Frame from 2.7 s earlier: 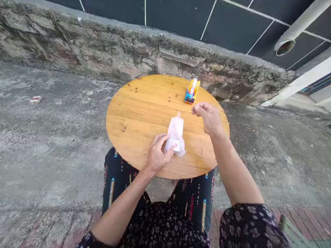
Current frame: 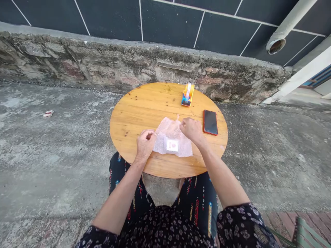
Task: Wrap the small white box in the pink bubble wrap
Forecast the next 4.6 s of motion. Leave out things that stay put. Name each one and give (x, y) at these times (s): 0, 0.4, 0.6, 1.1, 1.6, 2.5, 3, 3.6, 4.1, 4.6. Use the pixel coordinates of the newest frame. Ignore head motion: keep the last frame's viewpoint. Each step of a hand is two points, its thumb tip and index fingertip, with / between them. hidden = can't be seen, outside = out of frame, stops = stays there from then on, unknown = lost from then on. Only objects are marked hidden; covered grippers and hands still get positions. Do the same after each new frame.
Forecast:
right hand: (183, 125)/(182, 127) (190, 127)/(189, 130) (191, 128)/(189, 131) (190, 128)/(190, 134) (190, 130)/(190, 134) (190, 132)/(191, 134) (191, 130)/(192, 134) (192, 127)/(192, 131) (196, 128)/(194, 127) (183, 142)/(182, 136)

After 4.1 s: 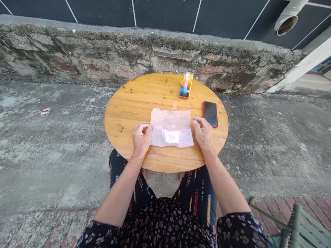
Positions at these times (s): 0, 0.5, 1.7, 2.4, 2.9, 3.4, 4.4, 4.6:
pink bubble wrap sheet: (172, 127) (171, 129) (169, 140) (170, 141) (170, 141) (170, 141) (167, 138) (168, 138)
small white box: (172, 137) (172, 137) (172, 137) (172, 137) (203, 130) (206, 133) stops
left hand: (150, 128)/(151, 127) (150, 128)/(150, 126) (151, 131)/(150, 124) (150, 131)/(151, 123) (150, 132)/(152, 124) (151, 131)/(152, 124) (149, 127)/(152, 121) (150, 127)/(152, 120)
right hand: (195, 121)/(193, 120) (181, 137)/(180, 130) (166, 168)/(164, 168) (178, 145)/(177, 132) (201, 134)/(203, 122) (206, 138)/(208, 127) (183, 146)/(181, 136) (185, 145)/(182, 136)

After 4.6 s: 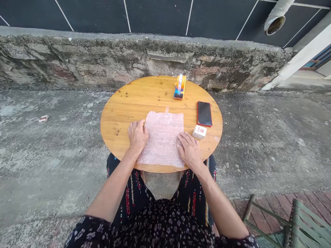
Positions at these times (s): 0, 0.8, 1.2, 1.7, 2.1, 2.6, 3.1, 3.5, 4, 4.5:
left hand: (145, 129)/(146, 122) (159, 132)/(163, 127) (157, 131)/(162, 128) (156, 131)/(162, 128) (156, 131)/(162, 128) (157, 132)/(162, 128) (157, 132)/(162, 128) (161, 127)/(165, 124) (147, 111)/(146, 109) (155, 124)/(157, 123)
right hand: (180, 145)/(177, 136) (180, 141)/(175, 134) (167, 138)/(164, 132) (162, 131)/(159, 125) (177, 119)/(180, 116) (175, 116)/(175, 114) (175, 118)/(175, 115) (168, 123)/(168, 120) stops

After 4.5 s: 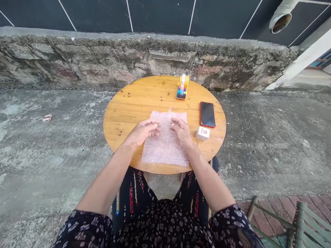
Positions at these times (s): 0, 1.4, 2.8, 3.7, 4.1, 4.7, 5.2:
small white box: (203, 133) (203, 133) (203, 133) (202, 133) (168, 133) (163, 133) (163, 132)
left hand: (158, 125)/(160, 124) (156, 144)/(159, 138) (157, 148)/(160, 142) (154, 148)/(157, 144) stops
right hand: (171, 124)/(172, 120) (173, 149)/(169, 138) (165, 158)/(161, 150) (201, 136)/(202, 126) (169, 138)/(166, 127) (165, 138)/(161, 128) (165, 136)/(161, 127)

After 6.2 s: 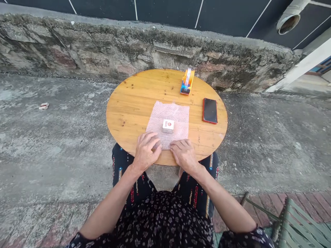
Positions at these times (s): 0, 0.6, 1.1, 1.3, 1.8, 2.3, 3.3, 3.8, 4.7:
pink bubble wrap sheet: (168, 125) (167, 126) (167, 129) (167, 129) (167, 129) (168, 135) (166, 130) stops
left hand: (160, 144)/(162, 140) (161, 144)/(165, 144) (162, 148)/(165, 151) (163, 143)/(164, 144) (164, 137)/(166, 136) (161, 151)/(163, 153) (160, 146)/(162, 148) (163, 136)/(165, 136) (163, 134)/(165, 136)
right hand: (172, 148)/(170, 149) (179, 150)/(177, 143) (184, 148)/(182, 148) (183, 141)/(181, 142) (182, 138)/(182, 139) (181, 132)/(180, 126) (178, 139)/(175, 129) (182, 139)/(179, 134) (179, 131)/(173, 128)

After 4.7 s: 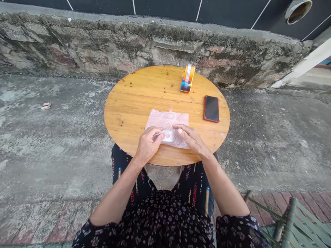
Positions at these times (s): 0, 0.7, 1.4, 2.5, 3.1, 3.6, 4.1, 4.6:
left hand: (162, 134)/(163, 136) (161, 134)/(162, 136) (159, 137)/(160, 137) (162, 135)/(165, 135) (162, 134)/(164, 133) (161, 133)/(163, 132) (157, 131)/(161, 129) (135, 135)/(134, 129)
right hand: (178, 131)/(171, 127) (192, 124)/(181, 128) (170, 140)/(165, 130) (181, 134)/(181, 136) (176, 135)/(177, 123) (180, 132)/(177, 126) (165, 142)/(163, 136) (165, 142)/(163, 137)

